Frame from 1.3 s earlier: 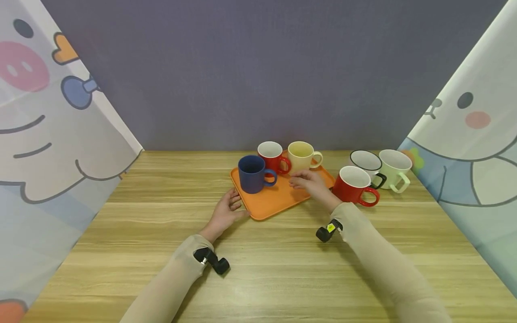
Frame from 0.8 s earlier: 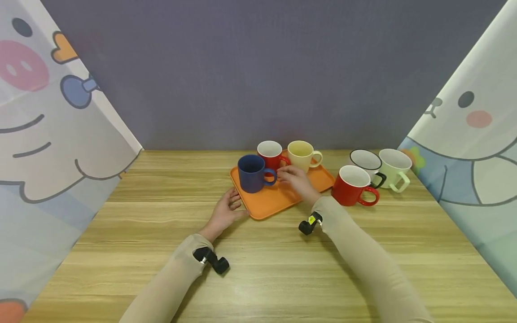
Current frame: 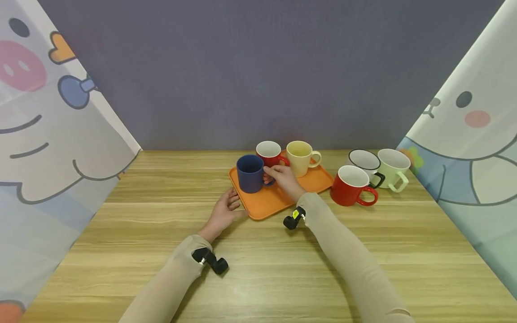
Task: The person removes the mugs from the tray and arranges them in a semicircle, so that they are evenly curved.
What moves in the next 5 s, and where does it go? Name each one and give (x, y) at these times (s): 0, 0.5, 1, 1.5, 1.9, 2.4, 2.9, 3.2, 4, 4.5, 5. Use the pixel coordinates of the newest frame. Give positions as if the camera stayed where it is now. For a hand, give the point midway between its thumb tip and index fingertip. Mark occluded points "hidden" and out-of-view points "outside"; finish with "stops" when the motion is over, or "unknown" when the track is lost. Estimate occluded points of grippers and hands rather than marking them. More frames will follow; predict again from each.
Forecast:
dark blue mug: (250, 174) (251, 174) (252, 174) (260, 173) (272, 165) (294, 153) (325, 145) (345, 140) (394, 146) (416, 151) (431, 157)
right hand: (263, 172) (263, 172) (266, 173) (276, 171) (290, 163) (316, 152) (350, 144) (372, 141) (427, 149) (452, 156) unknown

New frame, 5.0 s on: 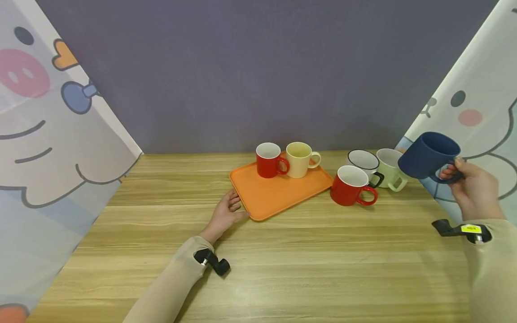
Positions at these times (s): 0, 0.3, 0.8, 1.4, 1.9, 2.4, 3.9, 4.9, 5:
dark blue mug: (428, 156) (437, 160) (438, 168) (427, 176) (421, 181) stops

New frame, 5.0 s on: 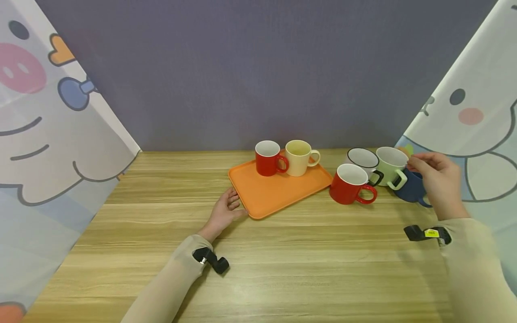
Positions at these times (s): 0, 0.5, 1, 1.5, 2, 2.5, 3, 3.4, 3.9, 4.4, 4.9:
right hand: (417, 157) (370, 158) (335, 165) (309, 172) (295, 168) (290, 165) (280, 164) (269, 167) (266, 167) (263, 168) (266, 171)

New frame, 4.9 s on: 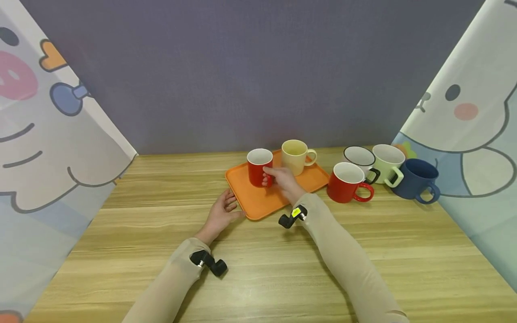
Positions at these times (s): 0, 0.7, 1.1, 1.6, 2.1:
red mug with white inside: (260, 168) (269, 163) (282, 160) (307, 156) (330, 157)
right hand: (262, 172) (278, 168) (293, 166) (321, 165) (350, 166)

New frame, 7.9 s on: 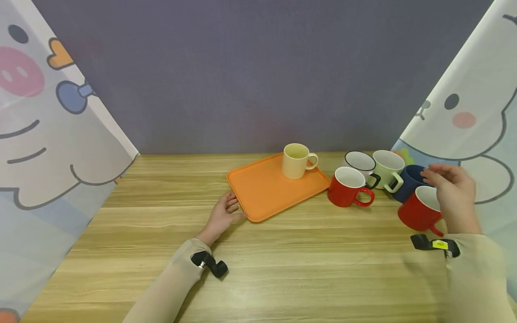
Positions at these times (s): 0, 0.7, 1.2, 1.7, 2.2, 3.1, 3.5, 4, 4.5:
pale yellow mug: (296, 161) (296, 161) (296, 161) (296, 161) (296, 161) (288, 165) (286, 165) (285, 167) (286, 171)
right hand: (437, 169) (369, 149) (335, 146) (321, 147) (315, 151) (299, 172) (292, 172) (290, 171) (294, 173)

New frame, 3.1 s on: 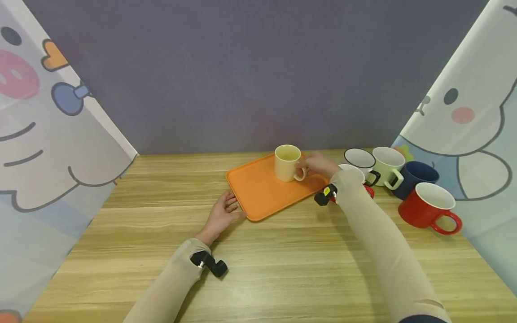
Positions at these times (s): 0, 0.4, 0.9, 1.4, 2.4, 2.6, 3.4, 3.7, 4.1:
pale yellow mug: (287, 163) (285, 164) (284, 166) (284, 170) (298, 170) (300, 171) (314, 191) (323, 196) (338, 203)
right hand: (298, 171) (291, 171) (288, 170) (292, 171) (313, 175) (316, 177) (336, 198) (346, 205) (364, 214)

